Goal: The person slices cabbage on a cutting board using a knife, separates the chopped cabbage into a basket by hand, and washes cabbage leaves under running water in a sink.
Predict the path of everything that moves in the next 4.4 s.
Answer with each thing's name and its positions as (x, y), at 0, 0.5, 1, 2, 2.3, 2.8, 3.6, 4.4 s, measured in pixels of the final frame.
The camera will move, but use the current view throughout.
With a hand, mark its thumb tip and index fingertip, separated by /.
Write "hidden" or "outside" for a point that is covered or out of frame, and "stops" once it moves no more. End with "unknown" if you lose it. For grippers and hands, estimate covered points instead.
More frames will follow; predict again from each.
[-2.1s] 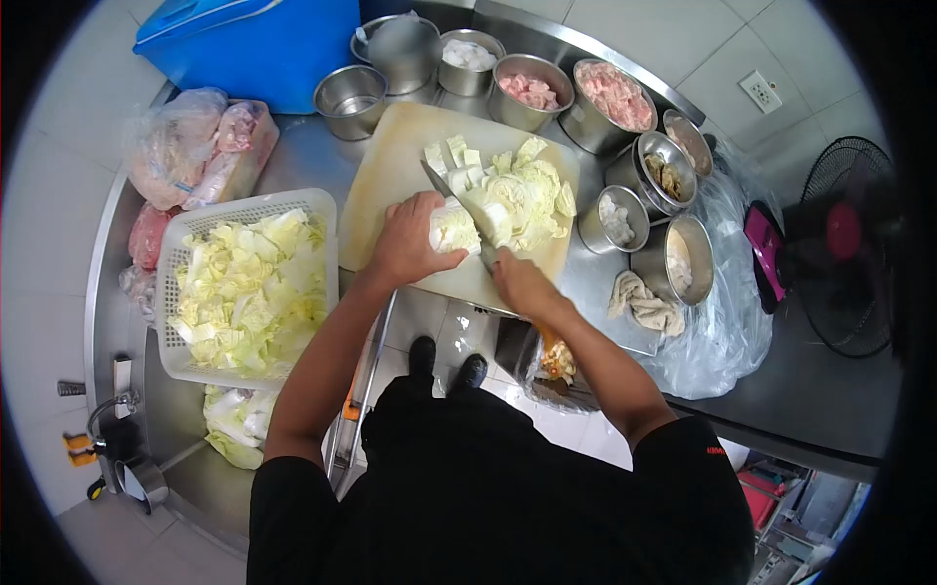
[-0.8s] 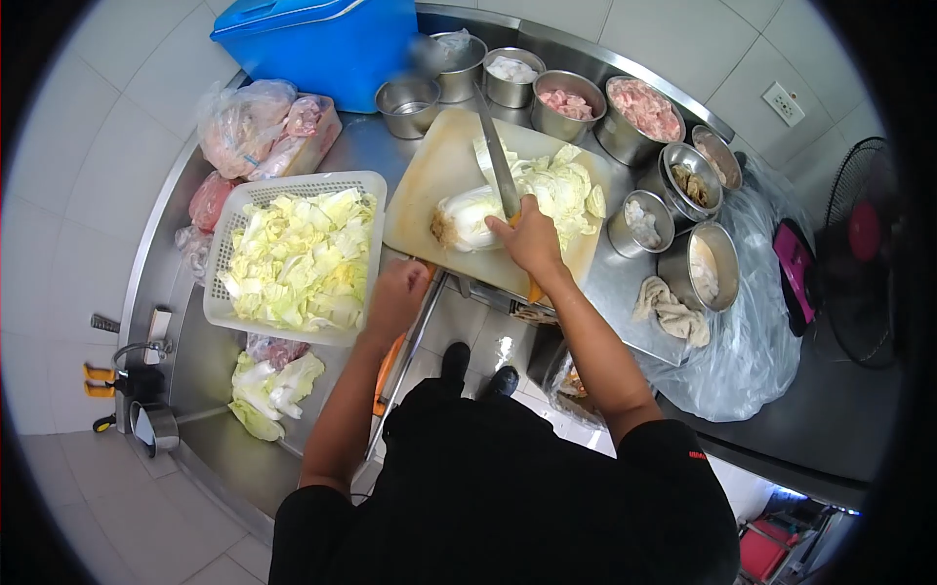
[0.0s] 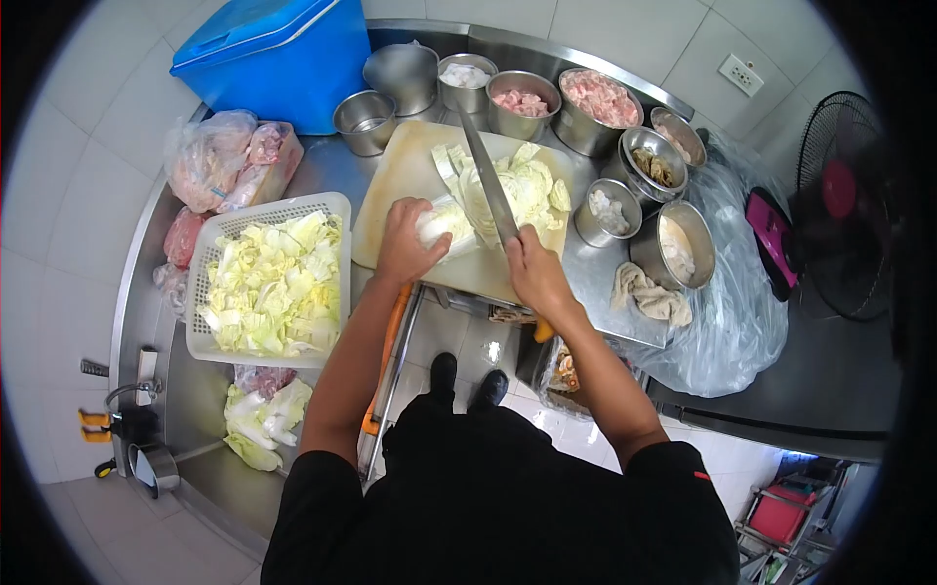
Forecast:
knife with orange handle: (505, 224) (512, 281) (505, 280) (483, 256) (480, 247) (491, 229) (494, 261) (486, 279)
left hand: (444, 234)/(432, 207) (438, 228)/(431, 207) (440, 229)/(438, 206) (444, 226)/(441, 203) (443, 228)/(432, 198) (439, 229)/(426, 208) stops
right hand: (510, 244)/(520, 242) (532, 315)/(540, 310) (532, 322)/(538, 316) (497, 275)/(503, 270) (489, 260)/(497, 259) (498, 247)/(505, 256) (513, 280)/(525, 280) (511, 317)/(521, 310)

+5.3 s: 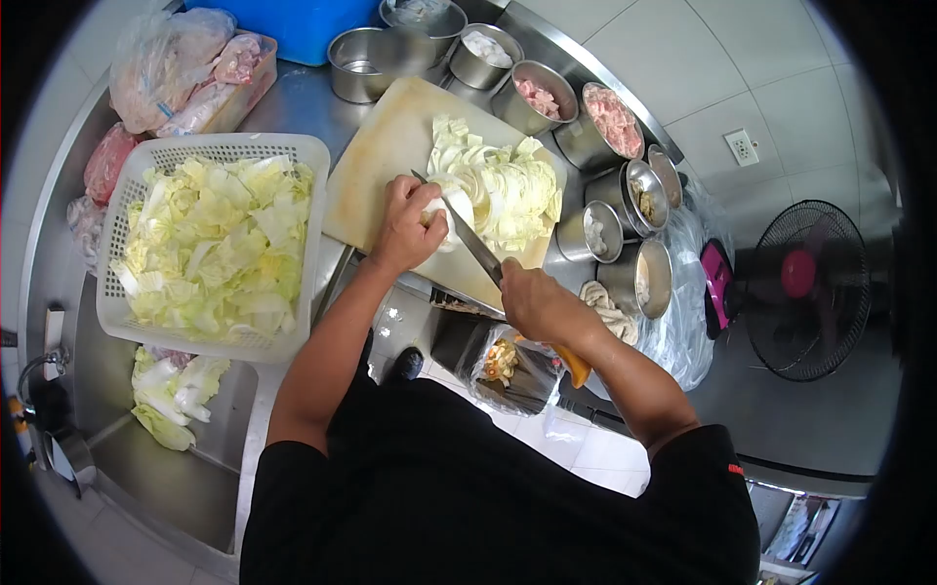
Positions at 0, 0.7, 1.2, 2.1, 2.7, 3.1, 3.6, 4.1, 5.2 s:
knife with orange handle: (492, 268) (466, 255) (491, 247) (508, 295) (515, 292) (514, 283) (507, 273) (458, 266) (599, 232)
napa cabbage stem end: (436, 218) (435, 223) (434, 230) (440, 228) (442, 227) (440, 222) (433, 218) (412, 247) (399, 266)
left hand: (437, 213)/(436, 192) (442, 226)/(432, 206) (436, 230)/(425, 209) (442, 236)/(439, 208) (446, 235)/(445, 210) (444, 231)/(443, 203) (441, 223)/(436, 200) (425, 252)/(413, 227) (421, 277)/(380, 269)
right hand: (513, 289)/(516, 284) (479, 269)/(484, 269) (505, 273)/(504, 282) (534, 328)/(539, 325) (542, 321)/(548, 319) (543, 305)/(543, 302) (525, 282)/(526, 280) (472, 286)/(477, 285) (604, 256)/(618, 249)

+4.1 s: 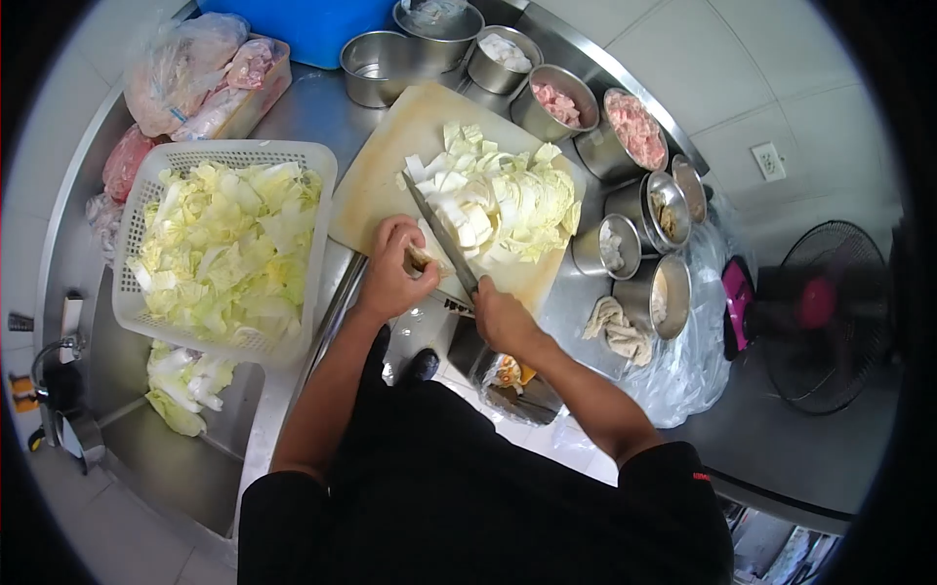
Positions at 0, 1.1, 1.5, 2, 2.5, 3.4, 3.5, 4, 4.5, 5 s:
knife with orange handle: (467, 278) (617, 248) (615, 236) stops
napa cabbage stem end: (417, 259) (401, 279) (463, 390) hidden hidden hidden hidden hidden hidden hidden
left hand: (431, 265)/(418, 239) (424, 290)/(381, 282) (471, 409)/(461, 375) (513, 439)/(502, 435) (114, 380)/(112, 369) (69, 360)/(76, 350) (69, 343)/(75, 336) (102, 360)/(89, 350) (103, 417)/(84, 418) (454, 332)/(403, 251)
right hand: (479, 300)/(484, 298) (619, 274)/(635, 266) (614, 261)/(628, 254) (618, 271)/(635, 253) (303, 383)/(310, 357) (79, 402)/(80, 400) (96, 407)/(97, 401) (456, 316)/(460, 316) (507, 221)/(496, 209) (461, 220)/(470, 208)

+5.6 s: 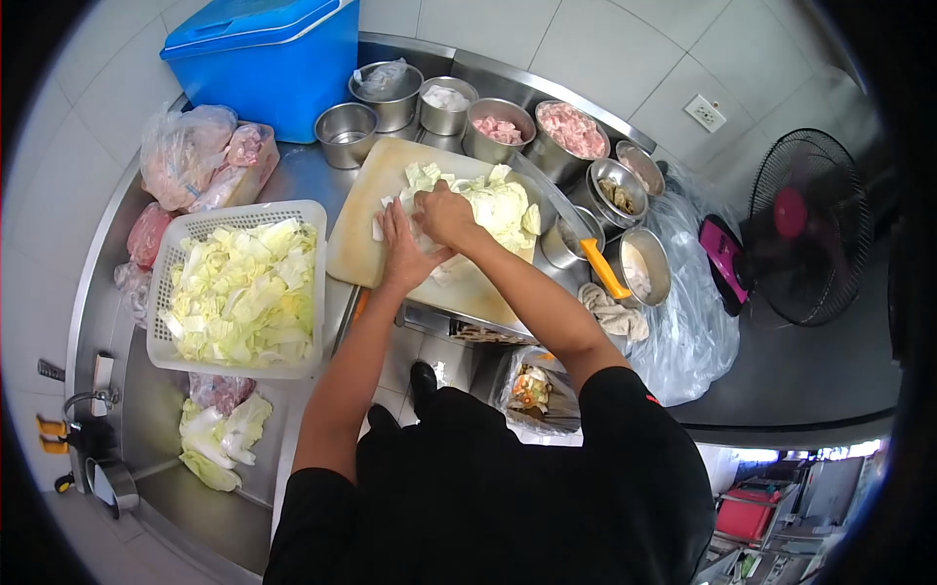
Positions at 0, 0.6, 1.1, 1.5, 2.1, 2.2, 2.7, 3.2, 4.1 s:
handful of chopped cabbage: (498, 214) (498, 214) (479, 218) (472, 217) (480, 209) (484, 207) (502, 171) (407, 141) (246, 263)
left hand: (454, 253)/(394, 199) (452, 255)/(391, 205) (411, 240)/(413, 227) (395, 209)/(390, 206) (389, 221)/(386, 213) (392, 227)/(390, 217) (395, 223)/(398, 223) (291, 233)/(292, 233) (181, 276)/(187, 269)
right hand: (417, 220)/(423, 206) (422, 203)/(413, 184) (506, 225)/(479, 183) (487, 235)/(461, 190) (490, 230)/(471, 193) (491, 227)/(475, 191) (496, 190)/(497, 157) (392, 158)/(390, 124) (214, 255)/(224, 238)

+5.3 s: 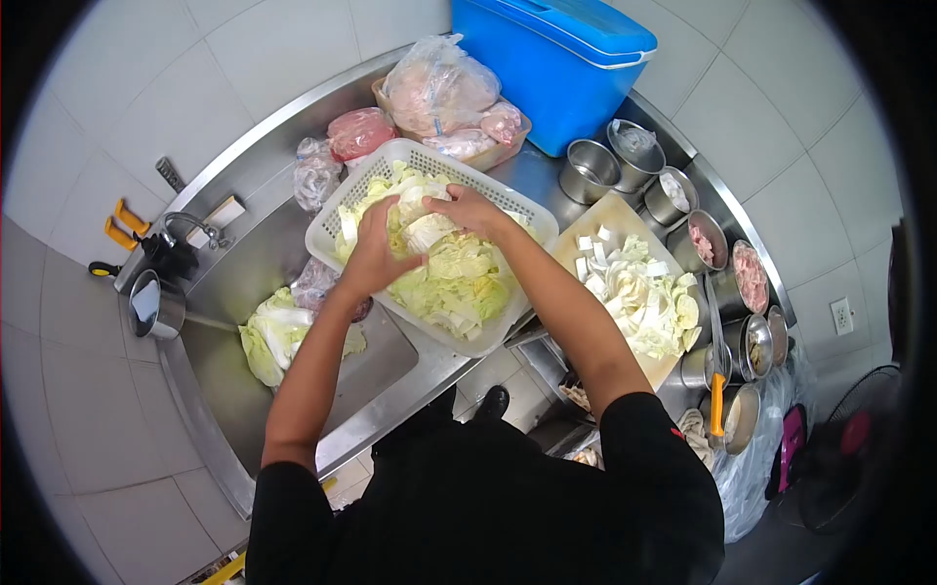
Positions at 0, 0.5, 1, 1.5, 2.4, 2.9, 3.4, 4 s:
handful of chopped cabbage: (427, 228) (405, 209) (417, 221) (419, 219) (423, 202) (452, 192) (463, 241) (430, 201)
left hand: (419, 251)/(398, 194) (399, 226)/(389, 200) (391, 220)/(383, 190) (394, 217)/(388, 198) (411, 204)/(401, 188) (406, 214)/(393, 188) (451, 249)/(459, 214) (394, 205)/(373, 202)
right hand: (424, 201)/(434, 206) (423, 205)/(424, 184) (457, 225)/(447, 201) (448, 223)/(436, 210) (443, 202)/(446, 179) (473, 182)/(466, 174) (474, 288)/(472, 265) (454, 195)/(453, 181)

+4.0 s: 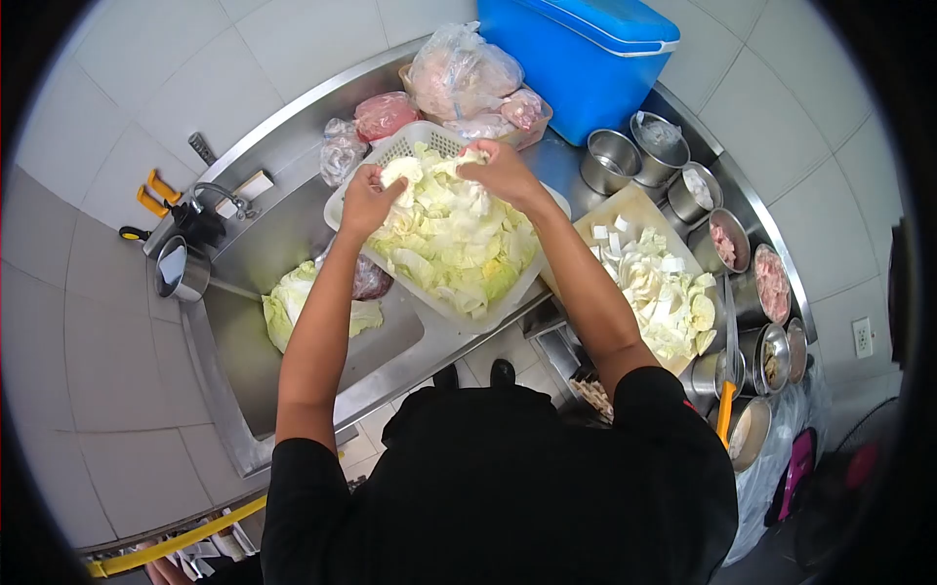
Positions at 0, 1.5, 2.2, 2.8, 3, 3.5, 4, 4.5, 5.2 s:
left hand: (406, 181)/(387, 177) (428, 185)/(433, 176) (427, 185)/(427, 181) (433, 191)/(434, 188) (425, 189)/(426, 189) (421, 175)/(425, 168) (431, 186)/(425, 171) (426, 183)/(425, 173) (399, 183)/(385, 156)
right hand: (461, 172)/(462, 160) (447, 168)/(430, 172) (441, 184)/(439, 183) (444, 181)/(440, 180) (447, 183)/(440, 182) (448, 175)/(440, 169) (439, 181)/(437, 167) (446, 172)/(441, 161) (464, 176)/(465, 161)

